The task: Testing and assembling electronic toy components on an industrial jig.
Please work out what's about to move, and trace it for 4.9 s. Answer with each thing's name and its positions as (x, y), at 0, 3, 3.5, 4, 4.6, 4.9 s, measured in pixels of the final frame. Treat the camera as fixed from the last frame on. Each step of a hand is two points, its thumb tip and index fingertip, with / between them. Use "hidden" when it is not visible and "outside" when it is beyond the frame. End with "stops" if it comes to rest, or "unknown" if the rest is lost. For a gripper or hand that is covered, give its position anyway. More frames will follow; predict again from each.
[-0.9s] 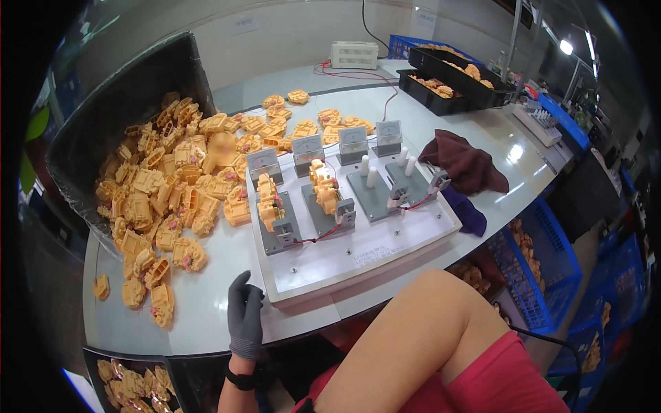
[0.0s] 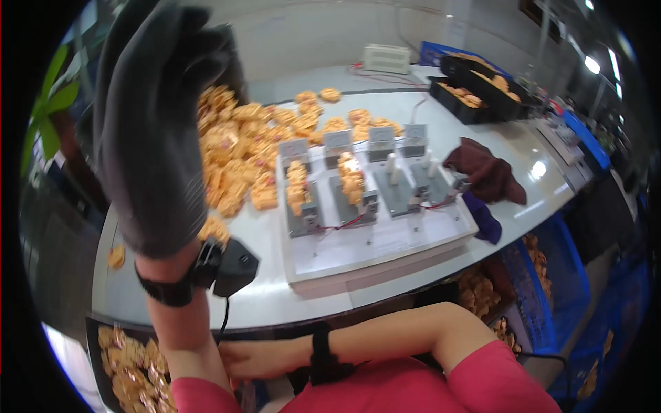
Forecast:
left hand: (152, 48)/outside (319, 87)/(316, 65) (324, 85)/(321, 62) (323, 107)/(326, 95) (414, 74)/(406, 55) (421, 87)/(414, 65)

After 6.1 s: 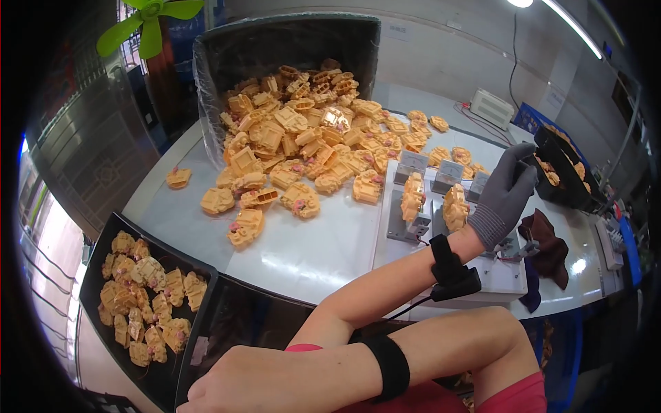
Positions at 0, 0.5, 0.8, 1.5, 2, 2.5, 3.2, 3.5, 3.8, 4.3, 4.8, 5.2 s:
left hand: (533, 171)/(531, 149) (523, 170)/(523, 148) (531, 179)/(531, 156) (506, 207)/(506, 178) (321, 164)/(339, 150) (332, 177)/(330, 152) (345, 200)/(337, 170) (347, 231)/(342, 203) (354, 261)/(352, 236) (376, 276)/(367, 246) (377, 278)/(372, 250) (390, 267)/(392, 258)
right hand: outside outside outside outside (431, 412)/outside outside outside outside outside (462, 270)/(463, 263) (450, 272)/(450, 266) (449, 272)/(451, 267)

